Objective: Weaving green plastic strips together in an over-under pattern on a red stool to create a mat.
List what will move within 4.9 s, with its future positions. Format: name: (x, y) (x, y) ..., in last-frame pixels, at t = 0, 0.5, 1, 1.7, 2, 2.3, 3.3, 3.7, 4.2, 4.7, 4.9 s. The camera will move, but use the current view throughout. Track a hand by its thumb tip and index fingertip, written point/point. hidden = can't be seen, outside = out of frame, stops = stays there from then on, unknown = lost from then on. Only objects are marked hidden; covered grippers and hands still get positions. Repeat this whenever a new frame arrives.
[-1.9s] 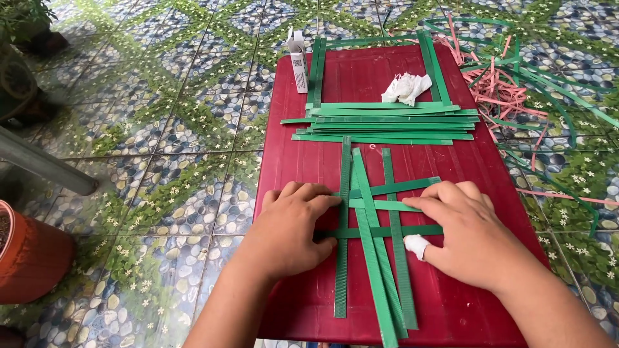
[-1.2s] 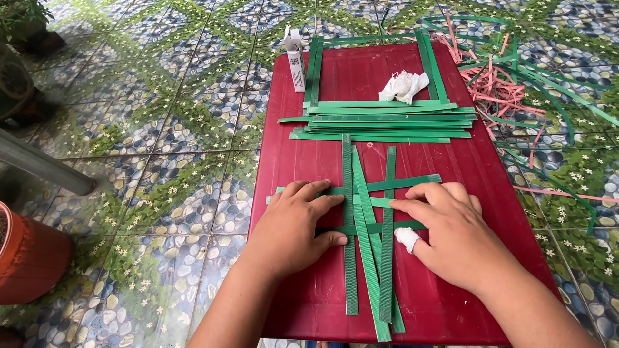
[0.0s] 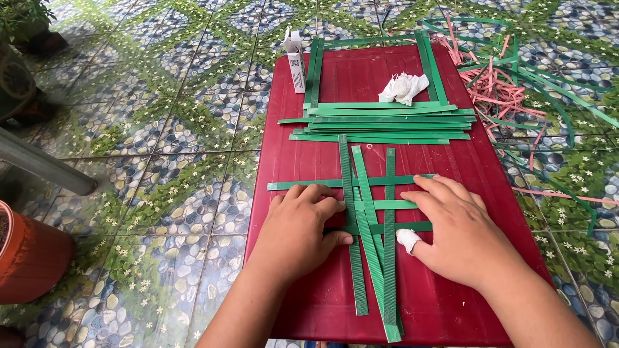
light green textured plastic strip: (370, 242) (369, 236) (361, 233) (361, 234) (359, 237) (359, 238) (364, 239) stops
left hand: (351, 240)/(340, 210) (349, 223)/(341, 194) (374, 246)/(351, 185) (387, 254)/(366, 194) (375, 245)/(369, 191) (379, 240)/(359, 186) (370, 246)/(345, 189) (351, 237)/(347, 195) (336, 230)/(342, 204) (329, 219)/(343, 205) (329, 220)/(343, 204)
right hand: (410, 238)/(402, 197) (409, 237)/(402, 199) (396, 245)/(390, 203) (403, 251)/(385, 213) (397, 252)/(380, 213) (398, 254)/(378, 212) (413, 244)/(400, 209) (413, 235)/(401, 211) (416, 236)/(401, 214) (424, 234)/(400, 216) (425, 232)/(401, 215)

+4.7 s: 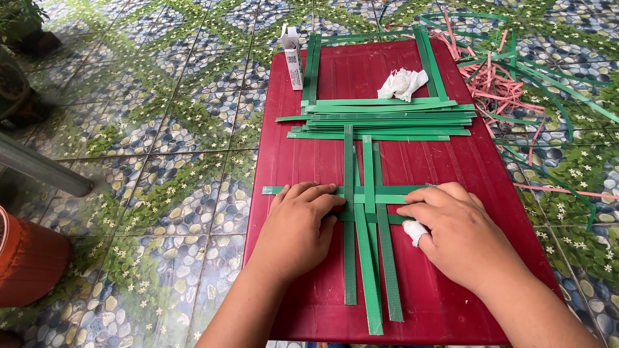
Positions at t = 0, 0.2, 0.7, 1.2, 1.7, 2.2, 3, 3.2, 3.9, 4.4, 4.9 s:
left hand: (328, 218)/(343, 203) (329, 219)/(342, 202) (377, 239)/(352, 197) (367, 240)/(353, 197) (369, 240)/(352, 199) (370, 240)/(351, 195) (371, 243)/(349, 197) (372, 243)/(350, 198) (337, 210)/(327, 186) (276, 186)/(277, 177) (271, 183)/(255, 180)
right hand: (424, 231)/(400, 213) (426, 230)/(402, 212) (419, 234)/(397, 208) (416, 238)/(398, 212) (416, 236)/(397, 212) (413, 230)/(401, 197) (413, 232)/(400, 202) (414, 232)/(401, 202) (467, 191)/(454, 176) (451, 192)/(438, 178) (451, 199)/(433, 181)

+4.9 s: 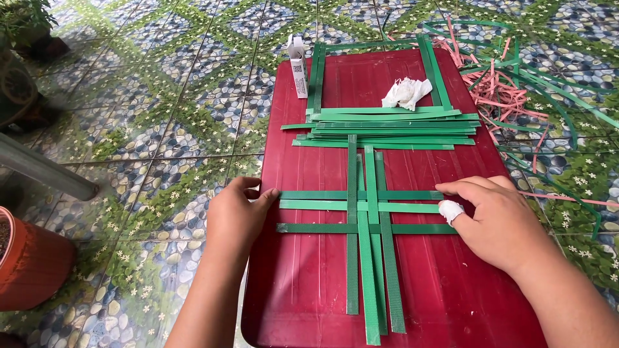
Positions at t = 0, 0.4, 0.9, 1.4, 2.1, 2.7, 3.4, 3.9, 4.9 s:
dark green plastic strip: (357, 195) (336, 188) (252, 138) (389, 188) (394, 175) (399, 176) (391, 183) (396, 179) (505, 171)
left hand: (275, 191)/(259, 186) (255, 185)/(255, 195) (159, 174)/(162, 170) (278, 166)/(280, 165) (286, 168)/(289, 171) (297, 175)/(293, 171) (298, 179)/(295, 175) (301, 180)/(297, 176) (334, 193)/(326, 182)
right hand: (455, 208)/(437, 189) (455, 207)/(439, 185) (469, 192)/(459, 174) (486, 169)/(463, 165) (490, 178)/(483, 160) (494, 175)/(485, 160) (494, 203)/(478, 172) (485, 178)/(483, 166) outside/(609, 163)

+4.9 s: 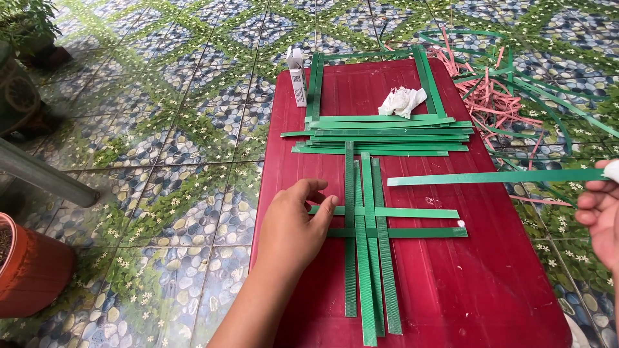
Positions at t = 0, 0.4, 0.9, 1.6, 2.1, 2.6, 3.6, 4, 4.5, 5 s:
dark green plastic strip: (501, 177) (500, 184) (488, 187) (515, 184) (520, 192) (514, 187) (512, 186) (510, 196) (504, 205) (504, 204)
left hand: (333, 199)/(326, 188) (356, 202)/(338, 181) (342, 235)/(332, 210) (359, 214)/(350, 199) (362, 236)/(346, 233) (338, 235)/(342, 230) (350, 239)/(350, 230) (352, 241)/(353, 232) stops
right hand: (615, 173)/(600, 168) (610, 180)/(594, 174) (594, 181)/(585, 173) outside/(615, 173) outside/(618, 176) outside outside/(615, 174) outside/(611, 175) (611, 175)/(596, 174) (609, 176)/(599, 176)

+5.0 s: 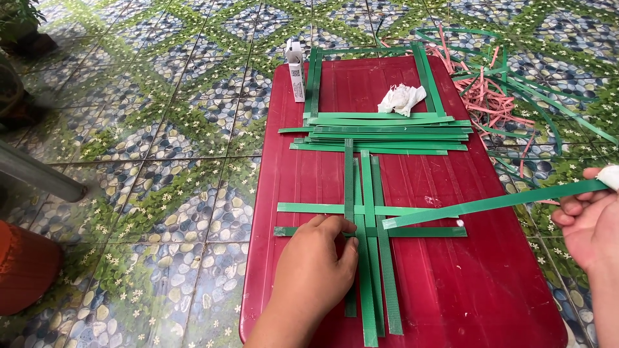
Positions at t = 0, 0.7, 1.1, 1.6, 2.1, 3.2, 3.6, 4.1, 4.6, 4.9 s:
dark green plastic strip: (499, 202) (496, 204) (493, 200) (493, 188) (489, 187) (434, 193) (379, 192) (370, 191) (367, 199) (366, 200)
left hand: (353, 241)/(352, 233) (353, 242)/(352, 234) (354, 241)/(353, 235) (353, 242)/(353, 236) (357, 243)/(354, 235) (361, 253)/(355, 228) (365, 254)/(359, 223) (351, 233)/(347, 199) (340, 235)/(337, 203) (337, 229)/(337, 205)
right hand: (601, 176)/(591, 176) (597, 176)/(585, 176) (595, 176)/(583, 176) (601, 176)/(587, 174) (586, 176)/(577, 172) (520, 195)/(516, 182) (464, 201)/(459, 183) (431, 221)/(423, 190) (420, 236)/(414, 200) (420, 233)/(413, 203)

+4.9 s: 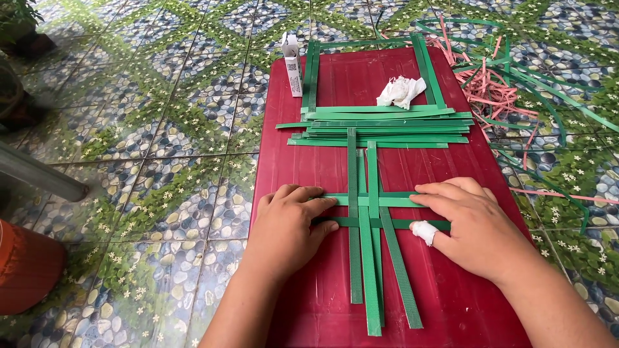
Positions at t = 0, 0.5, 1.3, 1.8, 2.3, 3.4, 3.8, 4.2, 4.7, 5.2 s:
dark green plastic strip: (364, 195) (364, 196) (364, 198) (365, 196) (364, 188) (364, 187) (364, 187) (365, 188) (371, 188) (466, 158)
left hand: (335, 225)/(335, 201) (336, 227)/(330, 201) (339, 230)/(329, 210) (341, 230)/(334, 198) (344, 226)/(332, 187) stops
right hand: (419, 228)/(412, 198) (414, 233)/(411, 197) (416, 241)/(412, 198) (418, 240)/(412, 195) (417, 240)/(411, 193) (415, 232)/(416, 190) (450, 204)/(436, 179) (439, 191)/(432, 177) (454, 191)/(448, 193) (567, 146)/(559, 135)

